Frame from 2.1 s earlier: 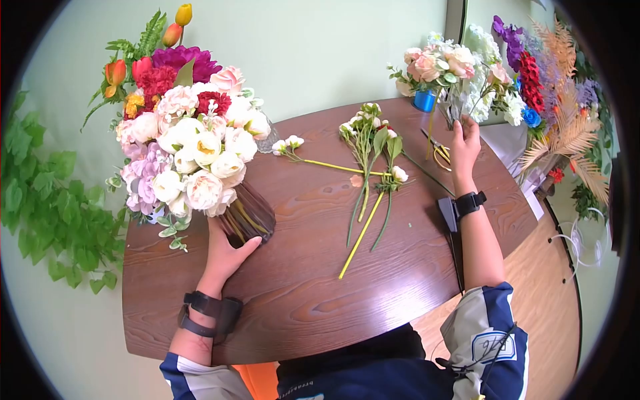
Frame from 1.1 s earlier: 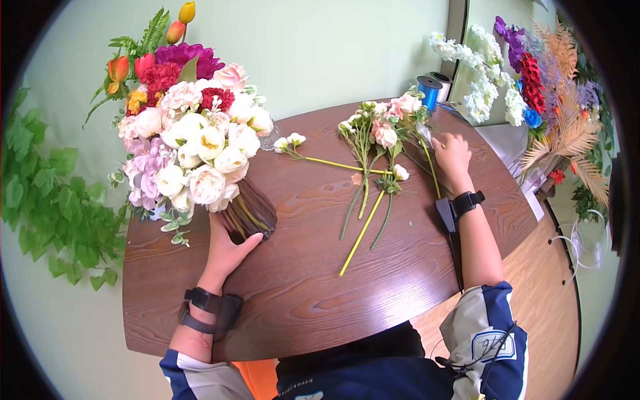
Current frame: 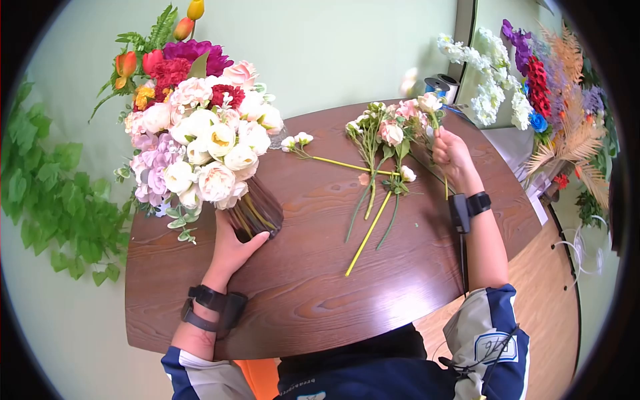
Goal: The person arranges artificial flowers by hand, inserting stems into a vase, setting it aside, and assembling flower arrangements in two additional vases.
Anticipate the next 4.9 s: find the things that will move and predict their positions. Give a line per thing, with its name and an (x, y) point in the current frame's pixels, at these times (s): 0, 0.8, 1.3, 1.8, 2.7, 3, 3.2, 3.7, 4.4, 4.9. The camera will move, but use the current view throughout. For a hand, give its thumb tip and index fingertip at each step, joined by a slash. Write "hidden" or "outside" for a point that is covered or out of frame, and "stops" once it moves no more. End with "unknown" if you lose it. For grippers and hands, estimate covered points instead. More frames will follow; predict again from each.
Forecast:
brown ribbed glass vase with bouquet: (252, 204) (271, 224) (288, 238) (288, 246) (298, 253) (301, 251) (298, 252) (294, 252) (293, 253) (287, 254)
pale pink two-bloom flower stem: (437, 130) (435, 93) (421, 131) outside (248, 36) (350, 36) (297, 19) (296, 161) (241, 160) (231, 165)
left hand: (264, 234)/(227, 196) (285, 251)/(247, 205) (292, 261)/(262, 214) (301, 276)/(279, 224) (300, 269)/(270, 209) (303, 274)/(275, 216) (302, 275)/(283, 224) (300, 273)/(282, 227) (301, 270)/(292, 230) (296, 264)/(293, 230)
right hand: (441, 128)/(436, 134) (449, 84)/(430, 97) (535, 127)/(450, 90) outside (224, 118)/(243, 122) (246, 126)/(245, 113) (257, 68)/(254, 32) (248, 185)/(249, 135) (268, 168)/(248, 149) (283, 183)/(247, 157)

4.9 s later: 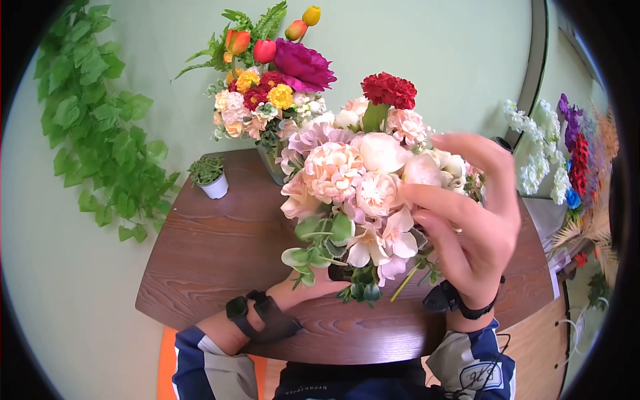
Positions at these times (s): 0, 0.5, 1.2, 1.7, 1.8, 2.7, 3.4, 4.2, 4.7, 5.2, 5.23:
brown ribbed glass vase with bouquet: (346, 270) (344, 269) (343, 268) (352, 254) (342, 243) (320, 210) (322, 214) stops
pink rose bunch with gray leaves: (474, 182) (474, 182) (474, 182) (474, 182) (474, 182) (474, 182) (478, 179) (515, 115) (482, 122) (477, 170) (478, 170)
pale pink two-bloom flower stem: (392, 186) (387, 183) (385, 181) (348, 157) (330, 147) (280, 120) (286, 121) stops
left hand: (354, 280)/(356, 249) (353, 285)/(355, 247) (358, 278)/(361, 240) (343, 272)/(332, 231) (335, 267)/(320, 223) (319, 243)/(307, 214) stops
right hand: (426, 213)/(416, 186) (411, 215)/(412, 197) (413, 238)/(417, 196) (471, 169)/(467, 169) (472, 161)/(470, 164) (495, 215)/(500, 200) (482, 217)/(486, 187) (519, 149)/(529, 135) (490, 147)/(499, 134) (475, 191)/(486, 185) (476, 190)/(488, 183)

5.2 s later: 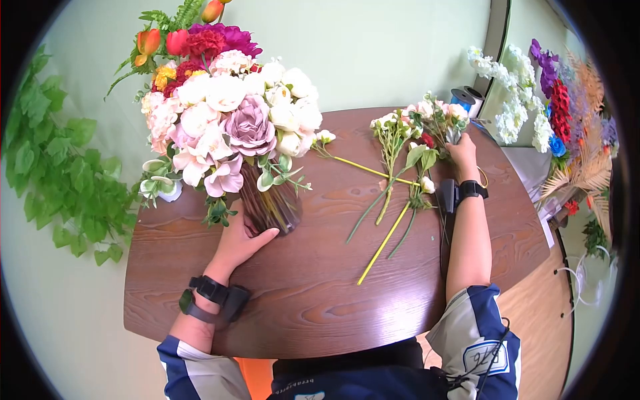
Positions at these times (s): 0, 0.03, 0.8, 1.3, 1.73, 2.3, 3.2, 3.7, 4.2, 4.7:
brown ribbed glass vase with bouquet: (270, 198) (270, 198) (271, 199) (272, 198) (273, 200) (274, 204) (285, 223) (288, 230) (291, 230) (293, 232)
pale pink two-bloom flower stem: (212, 107) (213, 107) (224, 104) (225, 105) (230, 107) (248, 108) hidden hidden hidden hidden
white bud flower stem: (347, 161) (347, 161) (347, 161) (347, 161) (349, 160) (362, 118) (472, 187) (503, 253) (522, 169) (489, 110)
left hand: (276, 232)/(256, 202) (276, 232)/(257, 203) (271, 234)/(257, 207) (272, 233)/(257, 205) (272, 234)/(256, 205) (282, 241)/(260, 199) (290, 245)/(263, 199) (295, 256)/(264, 196) (291, 252)/(267, 205) (299, 259)/(270, 208)
right hand: (446, 145)/(458, 138) (447, 144)/(459, 135) (405, 228)/(399, 221) (395, 210)/(394, 210) (379, 167)/(377, 164) (384, 154)/(386, 149) (570, 169)/(520, 152) (471, 197)/(430, 184) (407, 160)/(391, 153) (392, 145)/(372, 152)

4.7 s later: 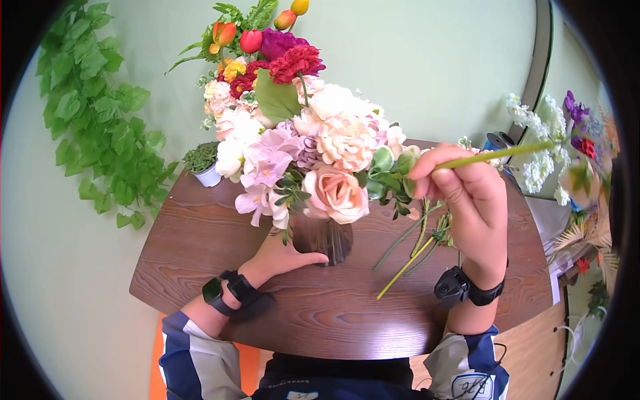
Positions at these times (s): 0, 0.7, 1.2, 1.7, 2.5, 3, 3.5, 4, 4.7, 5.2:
brown ribbed glass vase with bouquet: (325, 237) (352, 264) (354, 265) (354, 266) (353, 265) (354, 267) (359, 265) (354, 266) stops
white bud flower stem: (505, 153) (488, 144) (496, 190) (494, 201) (449, 218) (445, 219) (448, 203) (450, 206) (454, 198) (442, 194)
left hand: (325, 262)/(308, 211) (338, 277)/(336, 236) (340, 278)/(337, 238) (339, 278)/(334, 244) (339, 278)/(339, 238) (339, 277)/(337, 236) (329, 251)/(337, 240) (337, 276)/(336, 242) stops
right hand: (433, 171)/(418, 173) (421, 179)/(417, 170) (483, 202)/(489, 191) (467, 230)/(472, 207) (429, 199)/(419, 188) (480, 253)/(477, 203) (466, 203)/(453, 193) (459, 173)/(449, 165) (454, 233)/(469, 178) (446, 189)/(448, 167)

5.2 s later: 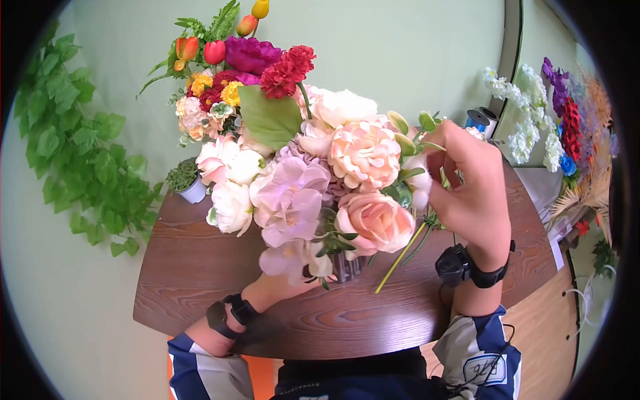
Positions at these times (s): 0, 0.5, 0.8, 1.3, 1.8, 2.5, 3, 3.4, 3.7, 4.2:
brown ribbed glass vase with bouquet: (344, 266) (345, 268) (340, 266) (336, 262) (337, 263) (332, 237) (335, 230) (354, 181) (379, 151) (381, 148)
white bud flower stem: (420, 186) (419, 198) (417, 204) (407, 206) (397, 209) (365, 187) (369, 183) (386, 136) (392, 109) (394, 106)
left hand: (333, 272)/(330, 246) (331, 272)/(330, 242) (330, 277)/(324, 242) (325, 275)/(316, 229) (323, 272)/(314, 231) (314, 252)/(301, 219) (312, 248)/(299, 227) (313, 250)/(308, 231) stops
right hand: (430, 175)/(427, 153) (434, 192)/(423, 158) (453, 218)/(460, 179) (394, 208)/(412, 181) (448, 211)/(447, 193) (409, 203)/(413, 187) (332, 233)/(322, 194) (352, 193)/(353, 146) (374, 164)/(385, 137) (379, 161)/(392, 131)

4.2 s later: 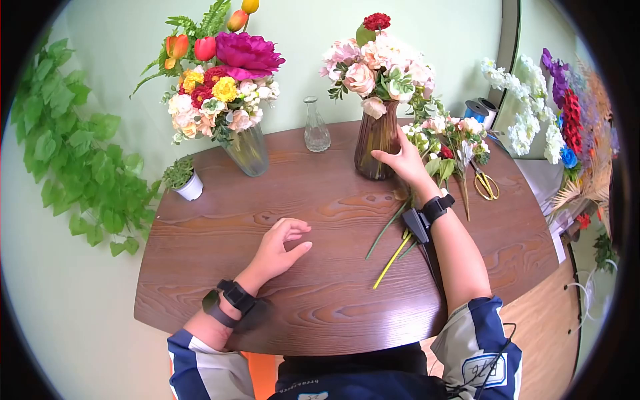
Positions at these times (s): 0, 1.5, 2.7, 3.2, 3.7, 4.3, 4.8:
white bud flower stem: (390, 97) (400, 88) stops

